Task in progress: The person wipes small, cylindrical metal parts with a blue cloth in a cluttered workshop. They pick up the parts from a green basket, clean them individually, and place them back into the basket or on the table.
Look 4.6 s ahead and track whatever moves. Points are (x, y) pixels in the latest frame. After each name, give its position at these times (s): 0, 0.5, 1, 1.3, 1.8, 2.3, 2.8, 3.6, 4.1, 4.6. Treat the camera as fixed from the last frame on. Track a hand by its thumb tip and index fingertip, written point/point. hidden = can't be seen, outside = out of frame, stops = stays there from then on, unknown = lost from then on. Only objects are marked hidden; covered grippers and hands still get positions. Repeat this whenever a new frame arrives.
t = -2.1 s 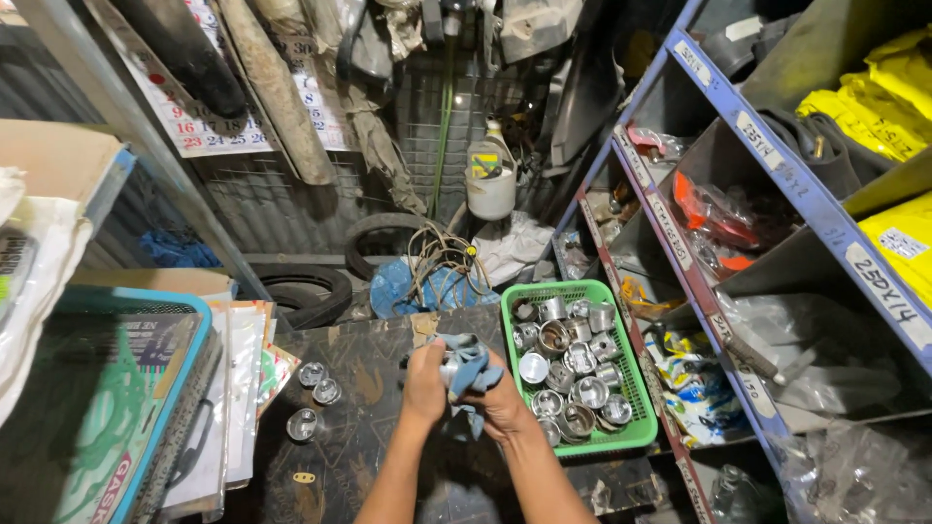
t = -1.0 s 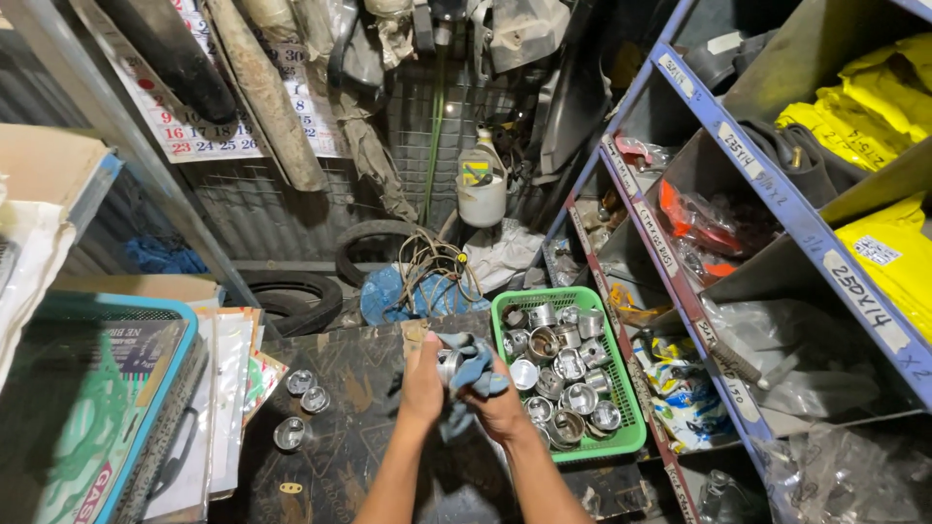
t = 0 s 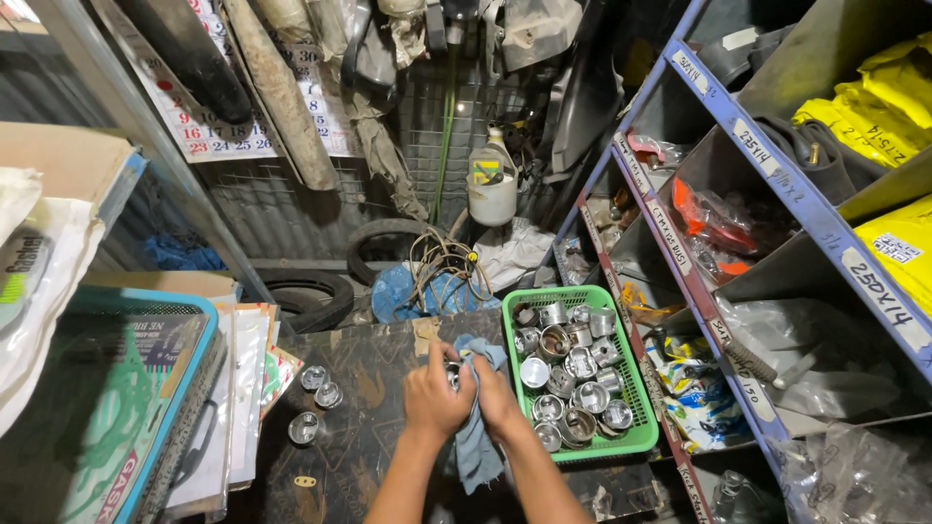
blue cloth: (478, 408) (505, 371) (484, 371) (483, 365) (473, 364) (457, 400) (459, 378) (480, 372) (493, 371) (469, 361)
silver metal piston: (454, 373) (480, 372) (462, 378) (458, 374) (451, 375) (444, 375) (437, 376) (455, 356) (459, 360) (446, 356)
left hand: (463, 368)/(451, 355) (473, 349)/(469, 367) (465, 342)/(485, 367) (463, 359)/(455, 356) (444, 346)/(453, 344) (449, 343)/(438, 385) (445, 363)/(435, 383) (439, 339)/(439, 373) (439, 337)/(443, 381) (447, 346)/(436, 389)
right hand: (479, 360)/(459, 372) (484, 370)/(479, 357) (463, 373)/(480, 353) (475, 358)/(469, 370) (457, 365)/(457, 347) (472, 351)/(455, 362) (459, 359)/(449, 363) (465, 388)/(477, 333) (485, 367)/(474, 334) (467, 355)/(453, 367)

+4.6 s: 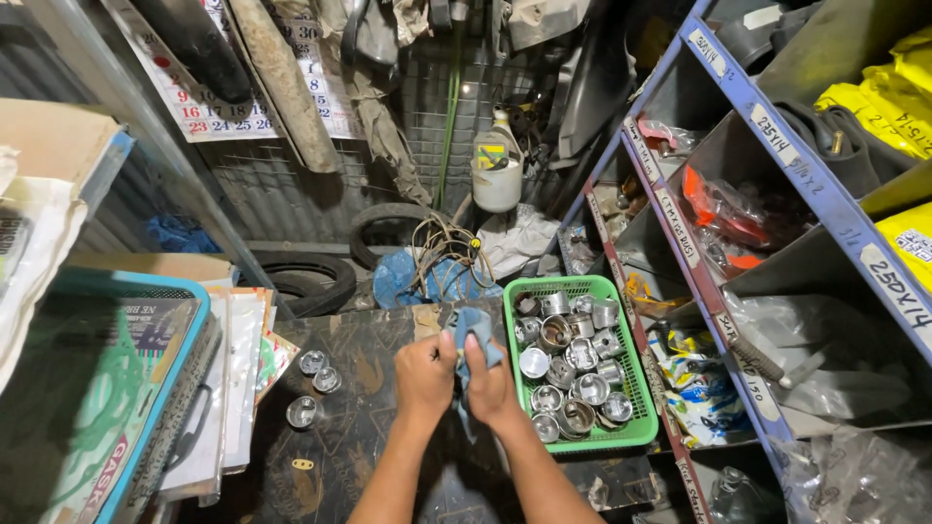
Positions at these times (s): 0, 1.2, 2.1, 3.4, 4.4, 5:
blue cloth: (472, 346) (482, 340) (522, 341) (455, 333) (421, 378) (488, 371)
silver metal piston: (449, 341) (458, 357) (493, 364) (403, 338) hidden (419, 342)
left hand: (450, 331)/(437, 373) (459, 350)/(456, 344) (503, 381)/(485, 347) (417, 340)/(408, 321) (404, 349)/(433, 356) (411, 332)/(410, 325)
right hand: (469, 341)/(456, 353) (484, 351)/(473, 332) (566, 345)/(535, 325) (440, 345)/(447, 321) (384, 399)/(395, 360) (506, 355)/(500, 380)

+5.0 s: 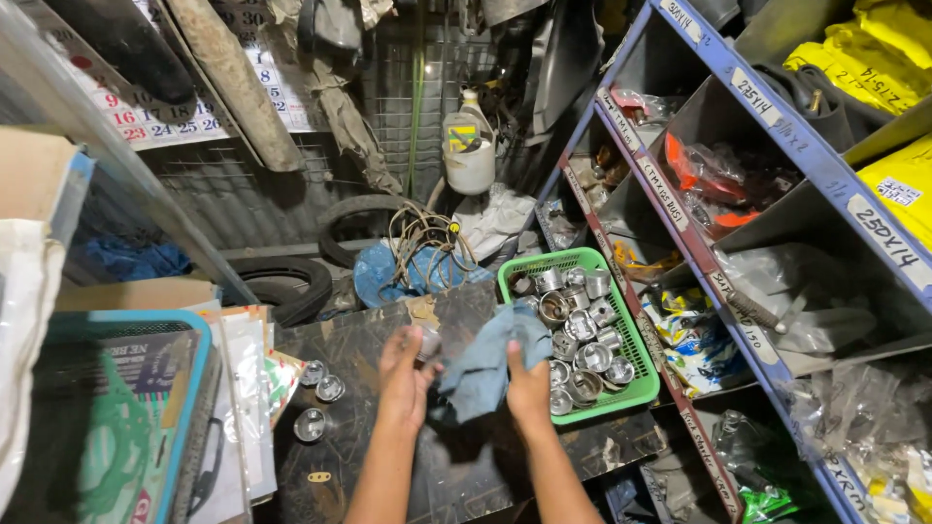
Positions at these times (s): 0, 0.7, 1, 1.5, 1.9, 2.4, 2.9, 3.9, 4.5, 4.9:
blue cloth: (488, 361) (459, 368) (459, 368) (459, 368) (459, 368) (459, 368) (459, 368) (459, 368) (459, 368) (471, 365)
silver metal piston: (424, 344) (505, 330) (533, 330) (563, 294) (566, 287) hidden hidden hidden hidden hidden
silver metal piston: (310, 424) (310, 424) (310, 424) (310, 424) (310, 424) (310, 424) (310, 424) (336, 390) (393, 365) (402, 376)
silver metal piston: (312, 373) (312, 373) (312, 373) (312, 373) (312, 373) (312, 373) (312, 373) (312, 373) (396, 338) (415, 350)
silver metal piston: (329, 389) (329, 389) (329, 389) (329, 389) (329, 389) (329, 389) (329, 389) (335, 373) (413, 358) (428, 369)
left hand: (415, 335)/(411, 328) (526, 338)/(504, 316) (531, 335)/(522, 313) (560, 322)/(555, 291) (564, 313)/(572, 285) (513, 341)/(517, 321) (393, 402)/(392, 387) (346, 383)/(334, 385) (408, 380)/(389, 347) (423, 386)/(396, 371)
right hand: (512, 344)/(507, 369) (513, 358)/(516, 327) (531, 348)/(539, 349) (561, 309)/(569, 298) (564, 299)/(568, 285) (512, 328)/(507, 322) (396, 392)/(391, 388) (348, 386)/(325, 361) (418, 371)/(406, 344) (448, 397)/(446, 357)

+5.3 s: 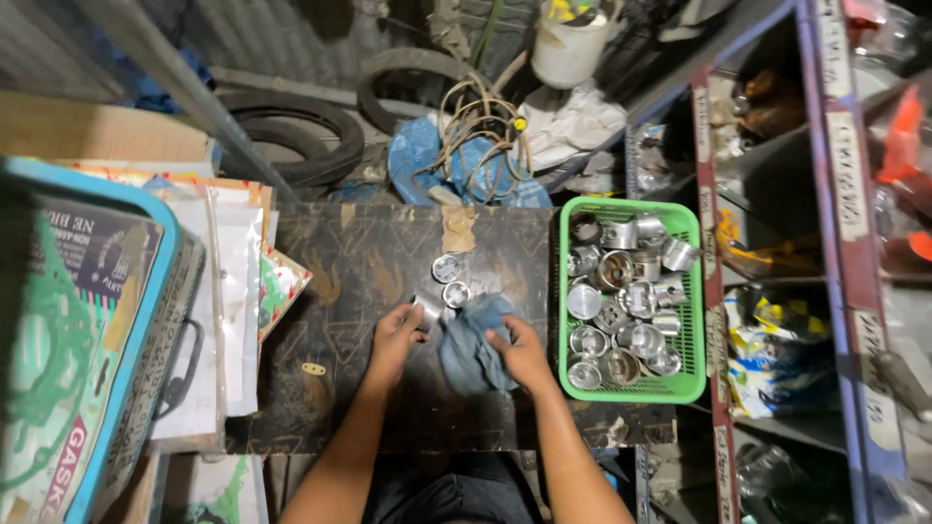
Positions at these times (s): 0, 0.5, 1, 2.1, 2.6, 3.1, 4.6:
blue cloth: (475, 346) (468, 352) (440, 368) (479, 394) (477, 393) (466, 382) (512, 386)
silver metal piston: (424, 310) (439, 318) hidden (493, 387) (459, 365) (456, 360) (487, 371)
left hand: (418, 305)/(425, 310) (434, 314)/(451, 320) (460, 362)/(473, 340) (496, 399)/(497, 384) (470, 376)/(468, 356) (471, 367)/(473, 347) (499, 366)/(500, 355)
right hand: (490, 334)/(489, 320) (464, 344)/(465, 339) (474, 377)/(486, 337) (517, 395)/(512, 358) (532, 365)/(491, 344) (503, 372)/(501, 349) (514, 391)/(519, 331)

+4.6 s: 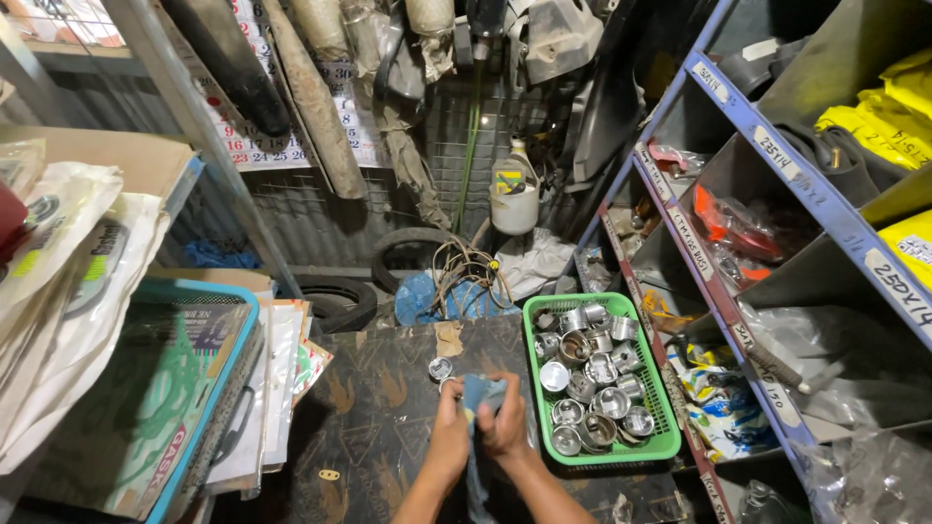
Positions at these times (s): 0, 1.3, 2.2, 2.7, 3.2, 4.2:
blue cloth: (479, 405) (466, 444) (508, 418) (508, 445) (521, 408) (427, 409)
silver metal piston: (463, 403) hidden hidden hidden (471, 369) hidden
left hand: (474, 403)/(475, 395) (463, 413)/(469, 405) (508, 414)/(482, 383) (511, 401)/(508, 403) (472, 377)/(450, 364) (407, 384)/(425, 383)
right hand: (481, 408)/(489, 379) (484, 375)/(473, 373) (542, 394)/(524, 377) (537, 441)/(540, 399) (535, 391)/(517, 370) (415, 398)/(440, 369)

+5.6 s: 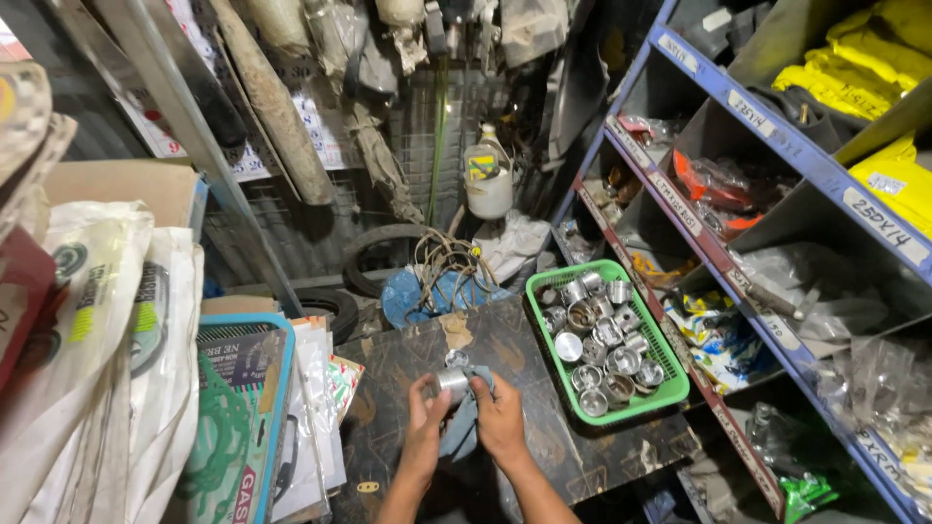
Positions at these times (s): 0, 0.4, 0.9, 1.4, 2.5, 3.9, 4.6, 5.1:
blue cloth: (465, 418) (460, 410) (460, 409) (467, 423) (488, 407) (558, 379) (558, 386) (541, 402)
silver metal piston: (451, 384) (439, 388) (438, 386) (458, 399) (466, 387) (540, 375) (530, 391) (523, 397)
left hand: (443, 395)/(435, 376) (431, 399)/(433, 386) (428, 397)/(432, 386) (458, 409)/(454, 398) (477, 386)/(465, 380) (547, 398)/(522, 371) (547, 413)/(517, 383) (511, 401)/(513, 388)
right hand: (472, 380)/(465, 385) (452, 400)/(450, 388) (448, 404)/(453, 385) (483, 378)/(474, 398) (490, 381)/(491, 398) (580, 358)/(553, 355) (554, 396)/(546, 385) (546, 384)/(534, 394)

